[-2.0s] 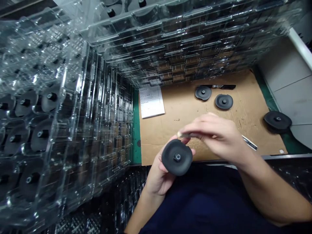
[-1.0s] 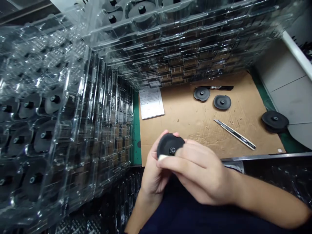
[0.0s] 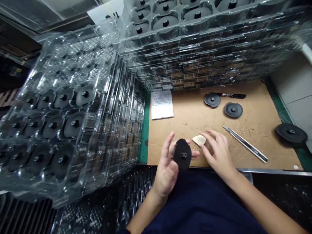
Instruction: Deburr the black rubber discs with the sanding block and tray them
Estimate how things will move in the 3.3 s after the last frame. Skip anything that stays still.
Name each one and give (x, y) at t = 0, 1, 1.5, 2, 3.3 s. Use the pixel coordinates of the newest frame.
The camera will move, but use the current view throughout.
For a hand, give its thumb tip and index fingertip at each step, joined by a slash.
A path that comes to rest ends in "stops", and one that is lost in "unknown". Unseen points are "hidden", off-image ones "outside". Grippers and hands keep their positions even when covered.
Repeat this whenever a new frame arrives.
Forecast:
black rubber disc: (183, 155) (200, 179) (210, 167) (207, 164) (209, 162)
left hand: (179, 165)/(173, 135) (215, 202)/(183, 136) (218, 191)/(185, 139) (212, 179)/(206, 161) (214, 179)/(193, 141)
right hand: (203, 146)/(200, 134) (216, 190)/(223, 182) (231, 175)/(229, 172) (227, 175)/(223, 170) (238, 170)/(227, 169)

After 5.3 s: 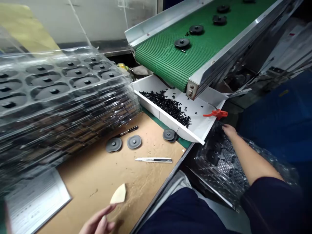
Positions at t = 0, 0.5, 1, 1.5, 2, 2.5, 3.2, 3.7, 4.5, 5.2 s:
black rubber disc: hidden hidden hidden (125, 176) outside outside (63, 224) (70, 218) (72, 216) (65, 231)
silver utility knife: (154, 160) (154, 160) (154, 160) (154, 160) (154, 160) (154, 160) (116, 194) (107, 201) (110, 197) (137, 170)
right hand: (223, 119)/(226, 117) (183, 115)/(179, 116) (155, 96)/(157, 94) (127, 164)/(130, 167) outside (120, 184)/(116, 180) (116, 201)/(106, 196) (109, 207)/(95, 203) (113, 204)/(100, 199) (122, 207)/(109, 207)

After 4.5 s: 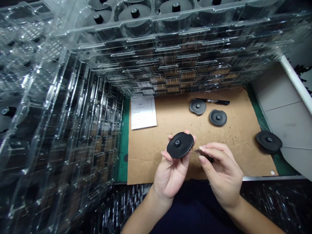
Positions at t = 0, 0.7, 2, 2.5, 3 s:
black rubber disc: (179, 145) (179, 154) (168, 154) (168, 166) (170, 154)
cream triangular sanding block: hidden hidden (190, 164) (173, 189) hidden
silver utility knife: (206, 155) (229, 148) stops
left hand: (163, 148)/(174, 137) (180, 174)/(168, 149) (156, 158)/(161, 139) (175, 173)/(168, 148) (172, 187)/(169, 154)
right hand: (201, 159)/(202, 151) (209, 170)/(204, 163) (191, 164)/(186, 156) (176, 180)/(163, 176) (175, 191)/(160, 182)

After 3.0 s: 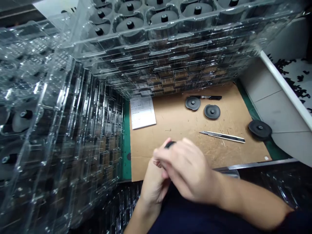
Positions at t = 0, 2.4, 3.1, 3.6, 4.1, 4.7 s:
black rubber disc: (170, 144) hidden (173, 147) (173, 162) (170, 167) (173, 161)
cream triangular sanding block: hidden (163, 171) (167, 162) (185, 161) (192, 151) (177, 152)
right hand: (176, 172)/(162, 165) (177, 164)/(164, 163) (180, 160)/(168, 152) (190, 165)/(178, 160) (193, 149)/(186, 146) (189, 159)/(176, 153)

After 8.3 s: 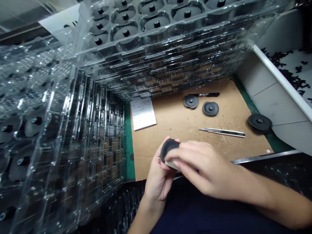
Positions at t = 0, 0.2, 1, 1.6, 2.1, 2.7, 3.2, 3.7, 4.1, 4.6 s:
black rubber disc: (170, 150) (174, 146) (176, 164) (178, 166) (167, 159) (163, 145) (162, 156) (164, 170) (174, 198) (173, 196)
cream triangular sanding block: (172, 164) (161, 157) (190, 145) (178, 143) (165, 141) (152, 155) (179, 162) (178, 154) (178, 149) (178, 149)
left hand: (176, 155)/(171, 139) (178, 154)/(170, 136) (164, 165)/(179, 147) (172, 164)/(178, 157) (165, 164)/(168, 148) (164, 161)/(162, 142) (162, 169)/(159, 141) (147, 174)/(165, 147) (171, 207)/(161, 164) (186, 204)/(153, 170)
right hand: (173, 164)/(162, 163) (179, 164)/(164, 157) (191, 146)/(183, 144) (176, 161)/(165, 162) (171, 150)/(160, 151) (170, 158)/(158, 149) (184, 163)/(173, 160) (183, 147)/(177, 143) (191, 162)/(184, 159) (199, 189)/(186, 181)

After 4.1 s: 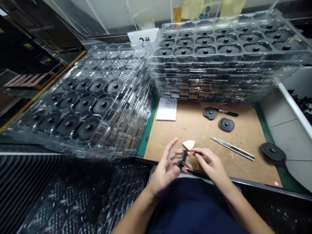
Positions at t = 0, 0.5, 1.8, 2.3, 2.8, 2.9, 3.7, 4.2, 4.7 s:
black rubber disc: (183, 160) (183, 158) (180, 159) (175, 151) (176, 157) (175, 159) (117, 70) (123, 68) (123, 68)
black rubber disc: hidden hidden outside (287, 92) (232, 117) (199, 128) (187, 127) (187, 125) (184, 125)
left hand: (179, 166)/(177, 141) (188, 174)/(173, 138) (181, 156)/(177, 162) (174, 150)/(176, 151) (174, 156)/(172, 160) (174, 160)/(171, 163) (120, 64)/(114, 67) (106, 114)/(110, 102) (158, 154)/(160, 153)
right hand: (197, 155)/(191, 151) (201, 167)/(193, 157) (205, 139)/(200, 141) outside (221, 121)/(215, 115) (201, 134)/(192, 129) (182, 132)/(174, 126) (184, 132)/(175, 124) (186, 132)/(182, 121)

